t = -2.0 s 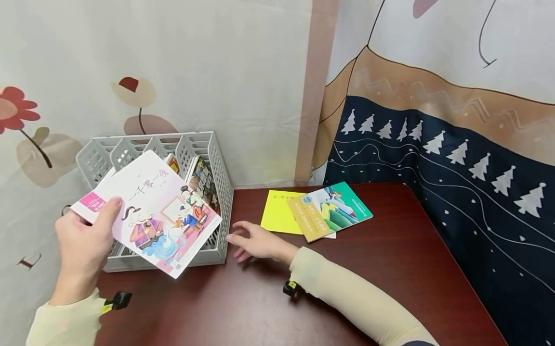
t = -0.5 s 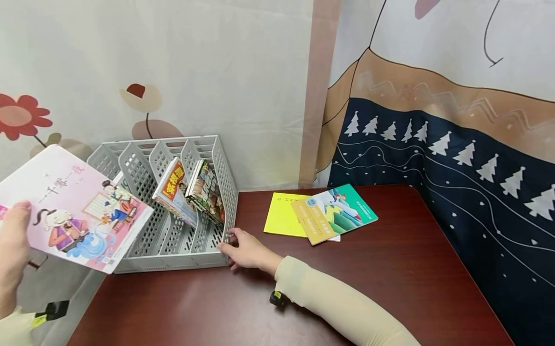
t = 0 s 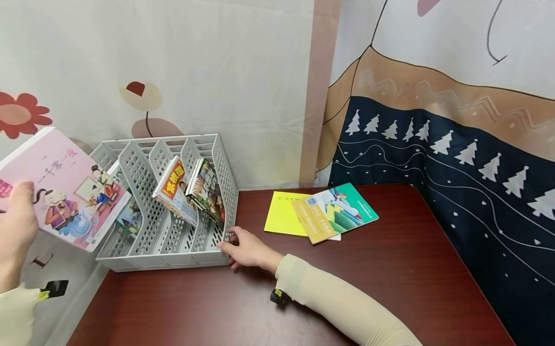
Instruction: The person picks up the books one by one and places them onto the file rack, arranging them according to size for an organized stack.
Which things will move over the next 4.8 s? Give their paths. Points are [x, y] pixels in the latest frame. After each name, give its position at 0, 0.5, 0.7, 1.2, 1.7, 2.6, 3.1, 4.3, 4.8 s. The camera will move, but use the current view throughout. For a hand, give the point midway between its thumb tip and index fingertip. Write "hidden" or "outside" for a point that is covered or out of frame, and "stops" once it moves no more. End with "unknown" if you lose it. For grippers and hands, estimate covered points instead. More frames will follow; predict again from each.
pink storybook: [62, 189] [82, 181] [90, 177] [112, 185] [110, 194] stops
right hand: [213, 238] [213, 239] [213, 238] [213, 238] [213, 239] [214, 239] [222, 240] [350, 195] [353, 197]

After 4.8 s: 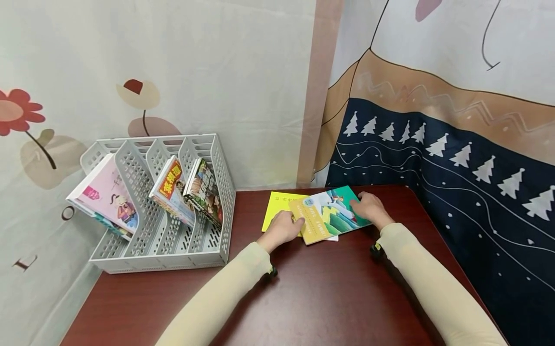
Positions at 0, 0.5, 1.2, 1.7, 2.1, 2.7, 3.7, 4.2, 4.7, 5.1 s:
teal and gold illustrated book: [330, 214] [326, 216] [301, 219] [299, 225] [302, 234] [298, 221] [295, 199] [289, 212] [284, 217] [267, 214]
left hand: [292, 219] [282, 212] [258, 209] [257, 210] [275, 223] [269, 214] [266, 204] [253, 186] [255, 198] [241, 196]
right hand: [350, 198] [347, 204] [322, 201] [315, 199] [311, 198] [324, 182] [304, 195] [297, 203] [293, 206] [284, 216]

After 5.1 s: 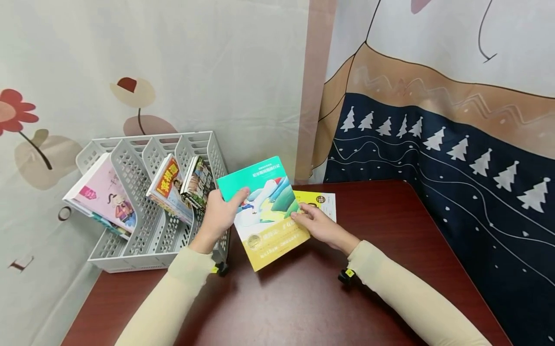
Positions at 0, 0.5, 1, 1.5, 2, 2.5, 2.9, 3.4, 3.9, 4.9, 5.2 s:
teal and gold illustrated book: [265, 211] [219, 206] [169, 215] [117, 218] [67, 215] [60, 198] [107, 185] [136, 185] [140, 199] stops
left hand: [239, 194] [191, 189] [129, 207] [69, 214] [12, 224] outside [78, 173] [117, 186] [129, 195] [177, 192] [230, 201]
right hand: [282, 213] [262, 222] [227, 231] [209, 235] [210, 237] [210, 236] [210, 236] [210, 237] [210, 237] [234, 234] [259, 219]

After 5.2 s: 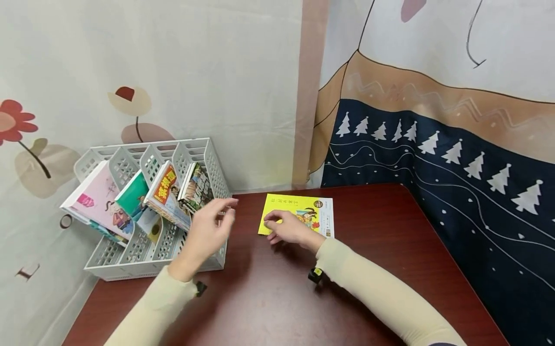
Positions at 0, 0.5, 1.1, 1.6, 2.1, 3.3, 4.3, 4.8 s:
left hand: [227, 206] [258, 209] [260, 214] [260, 210] [259, 208] [252, 206] stops
right hand: [257, 224] [297, 205] [323, 209] [322, 208] [320, 210] [310, 193] [303, 201] [298, 208]

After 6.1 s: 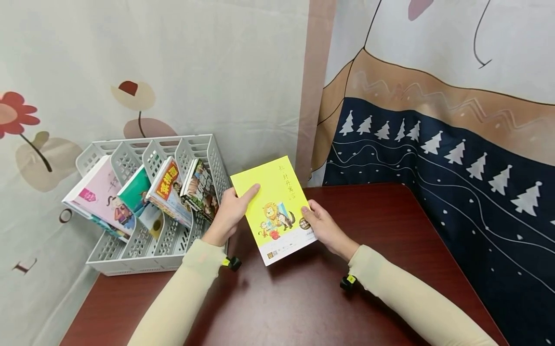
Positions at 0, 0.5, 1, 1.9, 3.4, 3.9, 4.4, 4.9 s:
yellow book with cartoon lion: [274, 210] [274, 211] [267, 206] [217, 185] hidden hidden [74, 171] [126, 181]
left hand: [251, 185] [249, 186] [246, 184] [193, 171] unknown
right hand: [291, 208] [290, 208] [288, 215] [241, 234] [211, 237] stops

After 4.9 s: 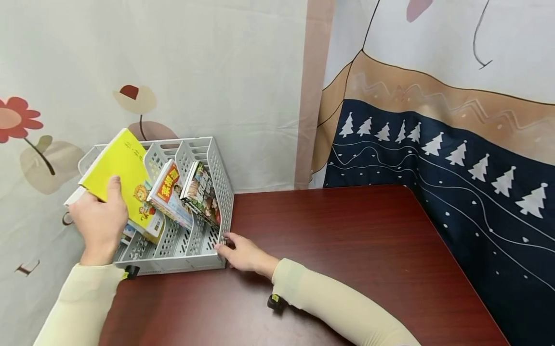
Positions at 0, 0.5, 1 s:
yellow book with cartoon lion: [126, 185] [141, 191] hidden
left hand: [104, 179] [127, 188] unknown

